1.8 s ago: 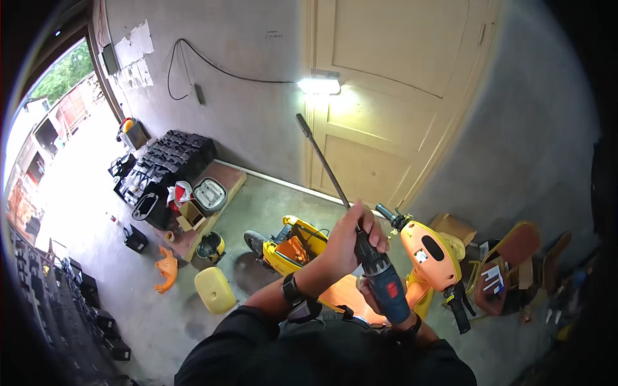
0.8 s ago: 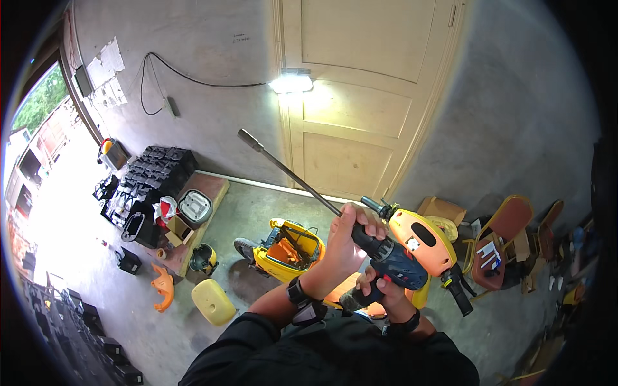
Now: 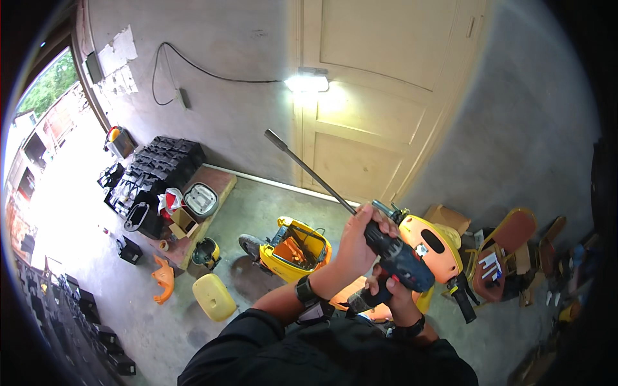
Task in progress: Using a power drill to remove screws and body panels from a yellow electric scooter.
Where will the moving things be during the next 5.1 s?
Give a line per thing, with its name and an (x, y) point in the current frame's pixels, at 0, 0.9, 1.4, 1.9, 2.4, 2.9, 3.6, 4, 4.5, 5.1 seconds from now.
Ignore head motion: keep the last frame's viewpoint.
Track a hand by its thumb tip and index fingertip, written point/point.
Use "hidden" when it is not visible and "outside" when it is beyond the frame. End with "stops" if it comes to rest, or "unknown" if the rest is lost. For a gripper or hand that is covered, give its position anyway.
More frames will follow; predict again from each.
blue cordless drill with long socket bit: (398, 261) (403, 294) (346, 302) (339, 300) stops
left hand: (365, 204)/(376, 219) (382, 270)/(385, 274) (334, 294)/(340, 293) (331, 292)/(335, 293) (330, 293)/(334, 294) (329, 294)/(334, 294) stops
right hand: (389, 282)/(379, 265) (395, 305)/(394, 298) (345, 302)/(347, 289) (336, 301)/(342, 291) (334, 303)/(339, 295) (334, 301)/(340, 292) (335, 294)/(337, 292) (334, 295)/(337, 291) (333, 297)/(339, 293) (331, 299)/(339, 291)

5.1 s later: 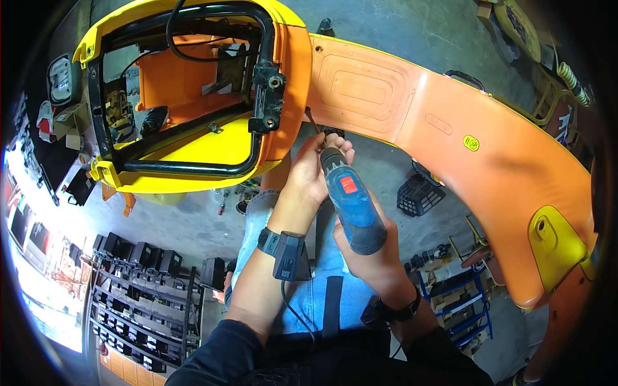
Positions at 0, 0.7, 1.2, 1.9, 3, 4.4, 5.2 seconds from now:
blue cordless drill with long socket bit: (352, 200) (353, 203) (357, 205) (355, 208) (366, 209) (355, 191) (360, 196)
left hand: (321, 135)/(332, 139) (324, 132)/(335, 138) (325, 139)/(339, 142) (322, 141)/(336, 142) (325, 147)/(338, 149) (319, 133)/(332, 133) (321, 136)/(335, 139)
right hand: (335, 230)/(357, 184) (342, 227)/(361, 182) (349, 229)/(362, 184) (340, 237)/(360, 189) (356, 232)/(364, 197) (339, 226)/(358, 169) (338, 219)/(343, 204)

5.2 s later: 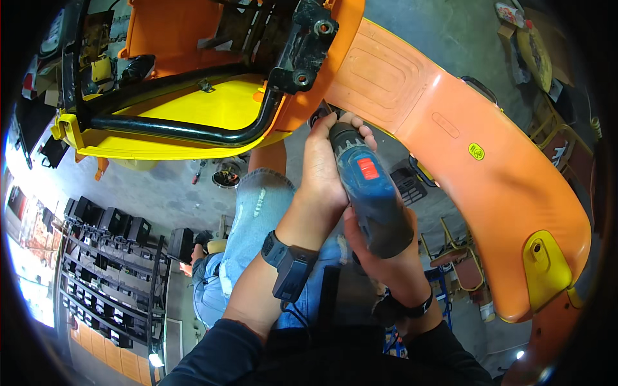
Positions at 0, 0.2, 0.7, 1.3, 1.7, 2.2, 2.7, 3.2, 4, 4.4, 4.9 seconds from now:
blue cordless drill with long socket bit: (372, 188) (369, 187) (350, 193) (339, 202) (388, 180) (373, 195) (375, 205) (373, 198) (377, 198) (379, 194) (387, 184)
left hand: (334, 112)/(350, 119) (333, 111)/(351, 119) (319, 119)/(343, 123) (314, 129)/(344, 131) (348, 114)/(367, 122) (338, 126)/(359, 131) (340, 136)/(362, 141) (335, 127)/(356, 132) (340, 127)/(361, 134) (339, 121)/(361, 129) (343, 115)/(368, 122)
right hand: (347, 211)/(354, 195) (349, 212)/(358, 187) (350, 224)/(362, 160) (340, 230)/(363, 163) (360, 216)/(372, 181) (347, 229)/(383, 164) (348, 237)/(376, 181) (354, 226)/(361, 203) (354, 230)/(378, 174) (356, 222)/(371, 190) (364, 206)/(373, 188)

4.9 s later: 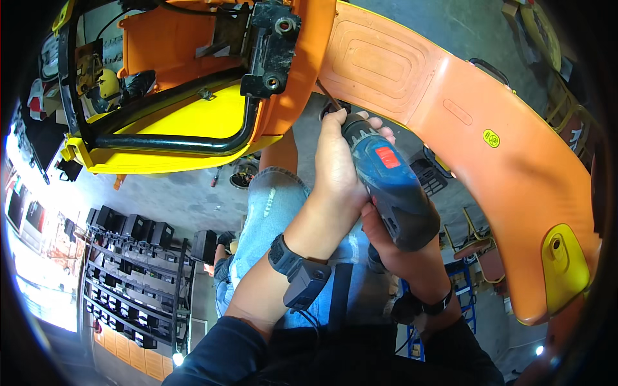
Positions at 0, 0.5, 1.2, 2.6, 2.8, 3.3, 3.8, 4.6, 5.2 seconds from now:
blue cordless drill with long socket bit: (390, 179) (411, 155) (395, 133) (345, 229) (340, 233) (353, 227) (404, 259) (413, 155) (415, 152)
small dark screw: hidden hidden hidden hidden hidden hidden (309, 225) (315, 73) (311, 111)
left hand: (341, 110)/(368, 116) (304, 150)/(317, 151) (153, 119)/(170, 126) (131, 144)/(140, 110) (129, 116)/(133, 87) (129, 117)/(137, 79) (130, 122)/(136, 82) (316, 64)/(311, 59) (296, 85)/(300, 82)
right hand: (365, 205)/(373, 185) (386, 192)/(386, 181) (383, 160)/(389, 147) (357, 252)/(343, 229) (322, 238)/(331, 223) (329, 232)/(343, 208) (401, 272)/(406, 244) (401, 163)/(404, 141) (403, 159)/(403, 140)

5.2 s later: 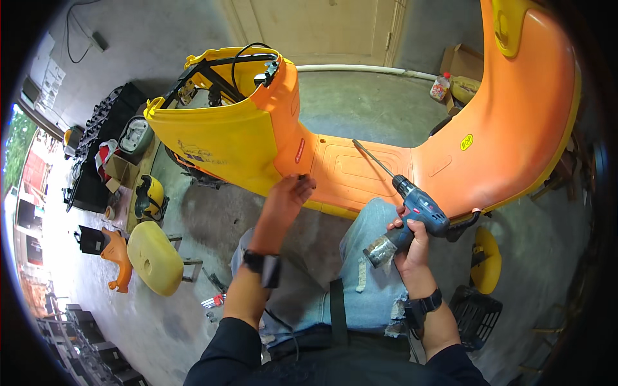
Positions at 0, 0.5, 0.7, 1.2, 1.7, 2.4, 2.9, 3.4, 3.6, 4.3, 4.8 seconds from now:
blue cordless drill with long socket bit: (418, 207) (409, 217) (402, 217) (402, 220) (400, 221) (481, 328) (421, 317) (395, 308) (398, 307) (395, 299) (395, 299)
orange scooter floorboard panel: (360, 174) (360, 174) (360, 174) (360, 174) (360, 174) (360, 174) (360, 174) (360, 174) (360, 174) (360, 174) (346, 181)
small dark screw: (303, 177) (207, 246) (235, 274) hidden hidden hidden hidden hidden hidden hidden hidden
left hand: (295, 177)/(299, 176) (212, 247)/(214, 244) (225, 269)/(227, 272) (133, 230)/(148, 219) (209, 235)/(210, 234) (210, 106)/(208, 102) (204, 95)/(200, 94) (217, 94)/(214, 95) (219, 96)/(218, 95) (226, 92)/(225, 104) (229, 92)/(228, 103)
right hand: (410, 220)/(403, 208) (418, 218)/(410, 206) (419, 215)/(411, 203) (416, 214)/(409, 204) (413, 216)/(408, 205) (468, 352)/(485, 307) (417, 333)/(427, 311) (392, 322)/(402, 307) (395, 321)/(404, 306) (338, 141)/(339, 137) (324, 135)/(329, 138)

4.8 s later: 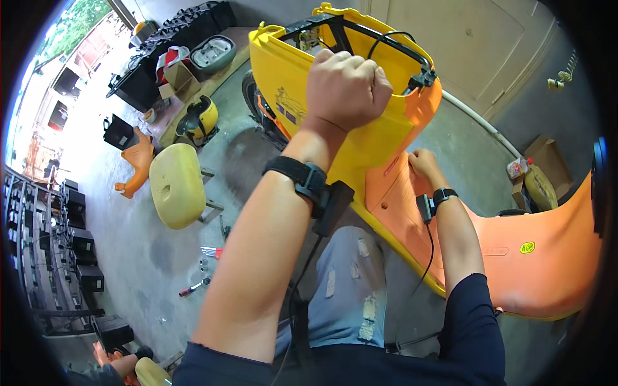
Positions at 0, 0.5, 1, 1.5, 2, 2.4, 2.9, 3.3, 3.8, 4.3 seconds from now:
orange scooter floorboard panel: (410, 214) (408, 216) (411, 213) (409, 211) (413, 215) (409, 214) (415, 213) (414, 214) (430, 218) (483, 241)
left hand: (377, 69)/(367, 80) (376, 70)/(367, 75) (376, 69)/(368, 72) (377, 71)/(369, 76) (380, 70)/(370, 78) (382, 72)/(369, 81) (380, 72)/(370, 79) (380, 69)/(371, 72) (376, 66)/(368, 65) (375, 68)/(363, 78)
right hand: (410, 155)/(411, 159) (409, 149)/(411, 155) (409, 150)/(411, 158) (409, 150)/(412, 156) (410, 145)/(415, 157) (413, 144)/(413, 152) (413, 144)/(419, 149) (417, 143)/(419, 150) (458, 122)/(462, 147) (581, 210)/(560, 218)

